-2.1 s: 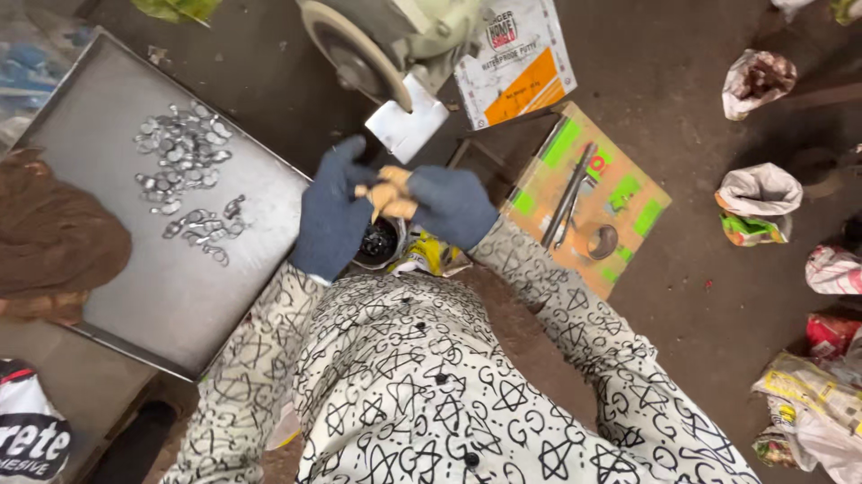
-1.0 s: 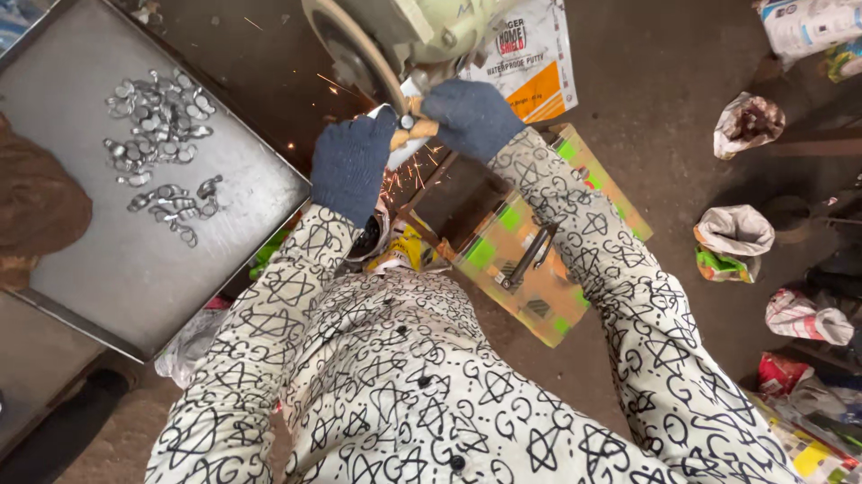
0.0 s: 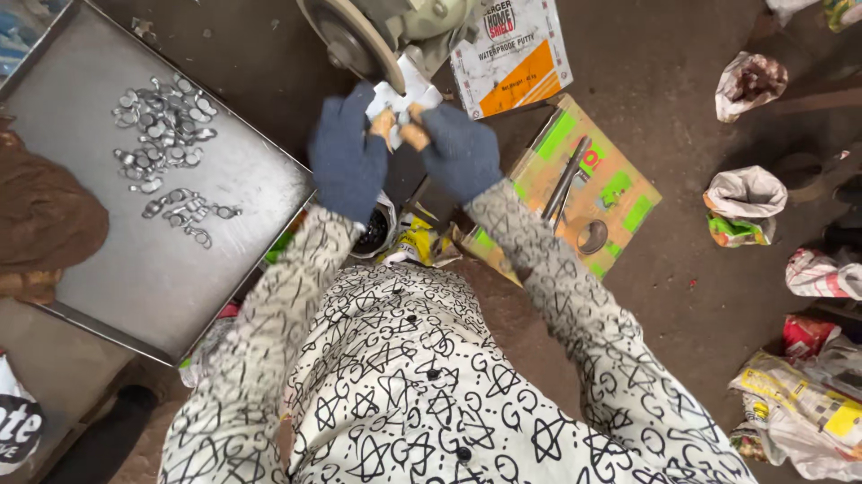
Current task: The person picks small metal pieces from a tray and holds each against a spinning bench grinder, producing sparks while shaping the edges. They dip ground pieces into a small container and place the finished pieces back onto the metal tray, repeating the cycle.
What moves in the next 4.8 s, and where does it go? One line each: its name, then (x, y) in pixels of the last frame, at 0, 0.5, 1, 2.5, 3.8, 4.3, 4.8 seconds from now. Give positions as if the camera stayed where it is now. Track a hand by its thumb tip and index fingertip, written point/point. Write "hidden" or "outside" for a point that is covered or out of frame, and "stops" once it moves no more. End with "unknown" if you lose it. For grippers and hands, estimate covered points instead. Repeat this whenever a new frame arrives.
small metal piece: (401, 118) (405, 98) hidden hidden hidden hidden hidden
left hand: (394, 113)/(379, 82) (400, 107)/(389, 79) (301, 184)/(293, 160) (398, 111)/(383, 85) (230, 174)/(210, 155) (379, 146)/(368, 89) (397, 100)/(383, 84)
right hand: (392, 125)/(402, 100) (391, 105)/(397, 77) (392, 197)/(376, 200) (397, 111)/(410, 87) (361, 208)/(352, 208) (381, 164)/(385, 132) (385, 103)/(403, 80)

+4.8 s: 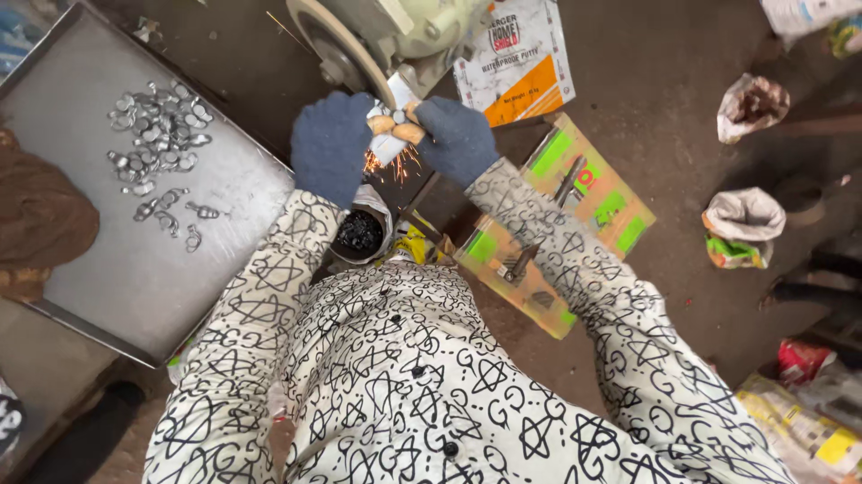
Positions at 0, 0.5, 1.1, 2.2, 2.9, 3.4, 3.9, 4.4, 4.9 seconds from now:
small metal piece: (203, 211) (203, 211) (328, 200) hidden hidden hidden hidden hidden hidden
small metal piece: hidden hidden hidden hidden (380, 161) (400, 116) hidden hidden hidden
left hand: (388, 117)/(375, 101) (401, 180)/(392, 149) (342, 206)/(341, 165) (408, 184)/(390, 154) (371, 151)/(364, 122) (396, 115)/(380, 102) (409, 176)/(396, 143) (209, 186)/(197, 170) (382, 141)/(357, 95)
right hand: (374, 121)/(393, 99) (416, 140)/(404, 130) (357, 222)/(338, 186) (418, 146)/(409, 142) (374, 173)/(370, 149) (386, 115)/(396, 89) (427, 125)/(421, 109) (330, 222)/(338, 191) (405, 145)/(419, 115)

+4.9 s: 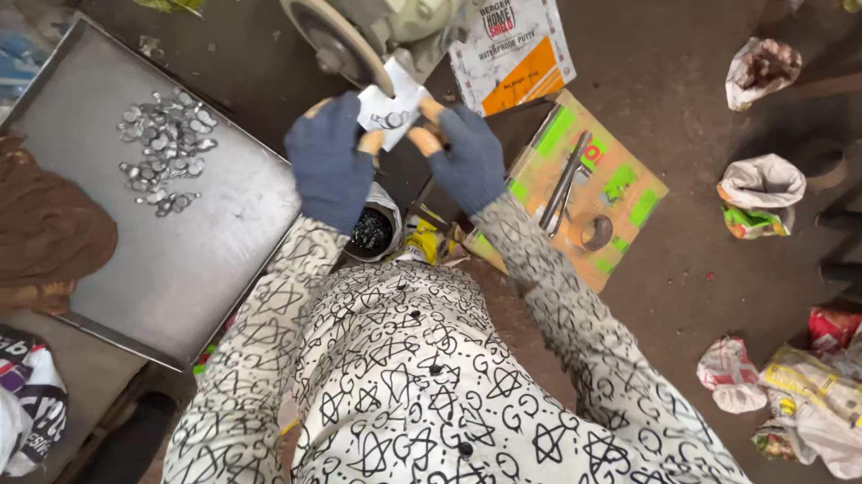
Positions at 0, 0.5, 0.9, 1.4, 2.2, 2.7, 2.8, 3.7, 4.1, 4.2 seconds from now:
small metal piece: (391, 120) (398, 100) (395, 103) hidden hidden hidden hidden hidden hidden hidden
left hand: (383, 127)/(355, 81) (385, 98)/(367, 87) (395, 114)/(390, 98) (182, 184)/(171, 169) (394, 103)/(372, 89) (397, 102)/(389, 83) (405, 109)/(391, 107) (361, 174)/(372, 137) (396, 104)/(373, 91) (383, 104)/(371, 89)
right hand: (406, 128)/(418, 96) (372, 106)/(384, 71) (388, 107)/(383, 74) (375, 201)/(364, 206) (384, 109)/(395, 79) (395, 110)/(381, 83) (397, 97)/(394, 70) (367, 174)/(372, 145) (382, 107)/(395, 78) (377, 109)/(390, 79)

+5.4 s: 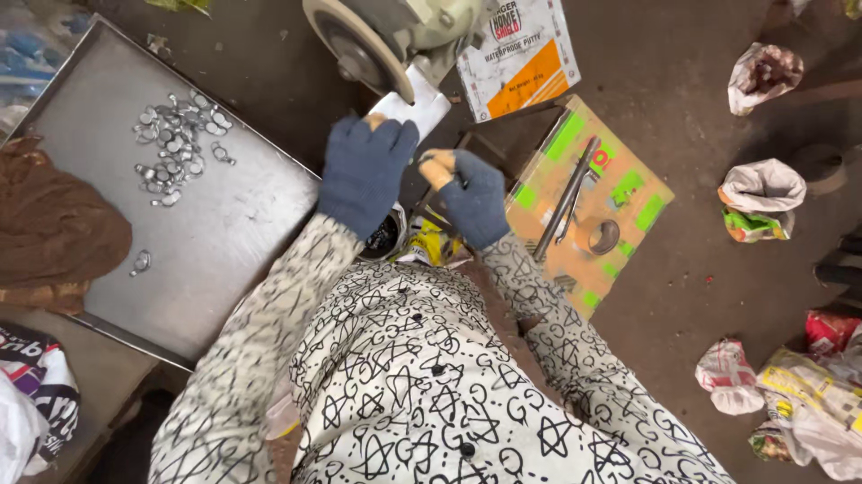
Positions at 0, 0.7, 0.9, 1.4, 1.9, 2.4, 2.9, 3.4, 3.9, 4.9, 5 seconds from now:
small metal piece: (222, 155) (222, 155) (222, 155) (305, 168) (394, 183) (417, 110) (415, 117) (421, 105) hidden hidden hidden
left hand: (402, 150)/(413, 120) (410, 102)/(389, 88) (401, 116)/(398, 88) (281, 116)/(222, 93) (376, 166)/(383, 143) (402, 114)/(393, 93) (397, 115)/(385, 98) (415, 112)/(389, 93) (420, 159)/(409, 129) (357, 206)/(346, 165) (384, 224)/(358, 176)
right hand: (422, 162)/(426, 151) (396, 115)/(409, 89) (404, 119)/(405, 92) (394, 193)/(391, 202) (384, 190)/(382, 151) (405, 129)/(417, 96) (400, 132)/(410, 99) (400, 118)/(414, 92) (446, 116)/(437, 105) (380, 235)/(378, 198) (381, 247)/(372, 203)

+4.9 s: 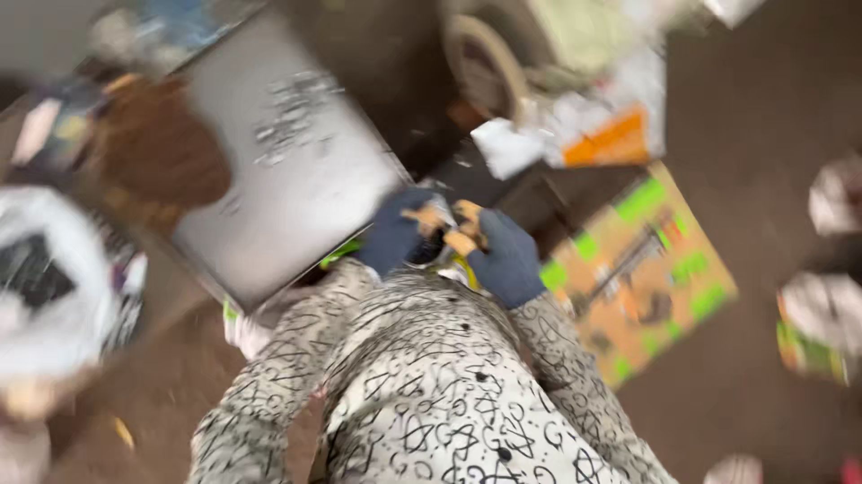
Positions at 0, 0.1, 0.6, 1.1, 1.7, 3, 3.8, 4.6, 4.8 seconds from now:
small metal piece: hidden hidden (454, 239) (485, 201) (523, 138) hidden hidden hidden hidden
small metal piece: hidden (324, 146) (324, 146) (324, 146) (324, 146) (507, 147) (510, 140) hidden hidden
left hand: (440, 212)/(443, 172) (459, 235)/(449, 185) (446, 226)/(442, 205) (476, 199)/(477, 169) (504, 139)/(505, 119) (509, 144)/(506, 120) (517, 142)/(515, 127) (363, 111)/(352, 81) (407, 159)/(406, 149)
right hand: (453, 244)/(460, 209) (449, 254)/(454, 212) (457, 251)/(457, 220) (490, 213)/(496, 192) (504, 138)/(520, 119) (505, 154)/(521, 135) (512, 142)/(521, 116) (445, 234)/(451, 229) (450, 230)/(468, 198)

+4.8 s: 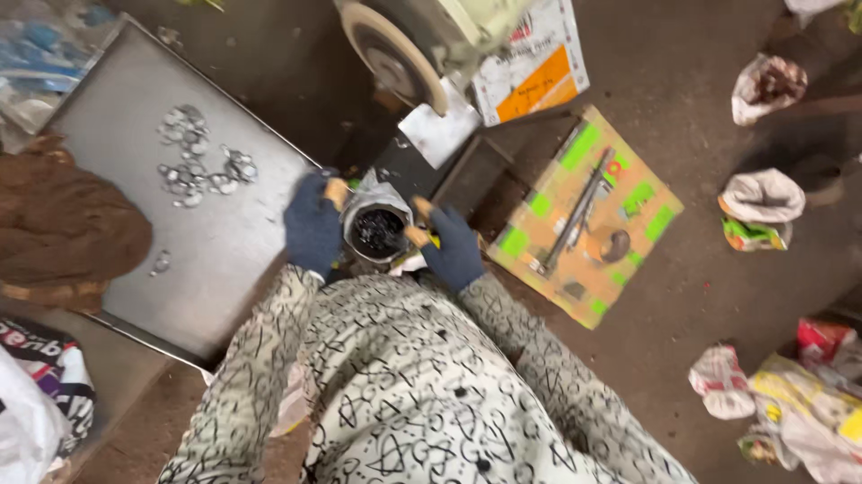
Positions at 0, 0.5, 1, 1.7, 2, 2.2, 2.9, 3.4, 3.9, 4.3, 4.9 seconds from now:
small metal piece: hidden hidden hidden hidden (407, 199) (445, 139) (461, 125) hidden hidden hidden hidden
small metal piece: hidden hidden hidden (260, 153) (260, 153) (260, 153) (260, 153) (260, 153) (260, 153) (437, 118) (456, 124)
left hand: (336, 170)/(333, 157) (443, 128)/(427, 112) (447, 128)/(438, 103) (272, 166)/(268, 143) (400, 185)/(387, 151) (433, 136)/(424, 108) (448, 147)/(447, 127) (305, 150)/(307, 125) (431, 157)/(417, 113) (446, 116)/(427, 106) (446, 149)/(441, 129)
right hand: (401, 231)/(411, 194) (440, 134)/(452, 111) (436, 124)/(435, 100) (406, 225)/(385, 223) (396, 208)/(403, 177) (430, 146)/(445, 115) (462, 123)/(462, 104) (402, 222)/(396, 220) (459, 163)/(469, 137) (434, 127)/(452, 100) (457, 120)/(455, 102)

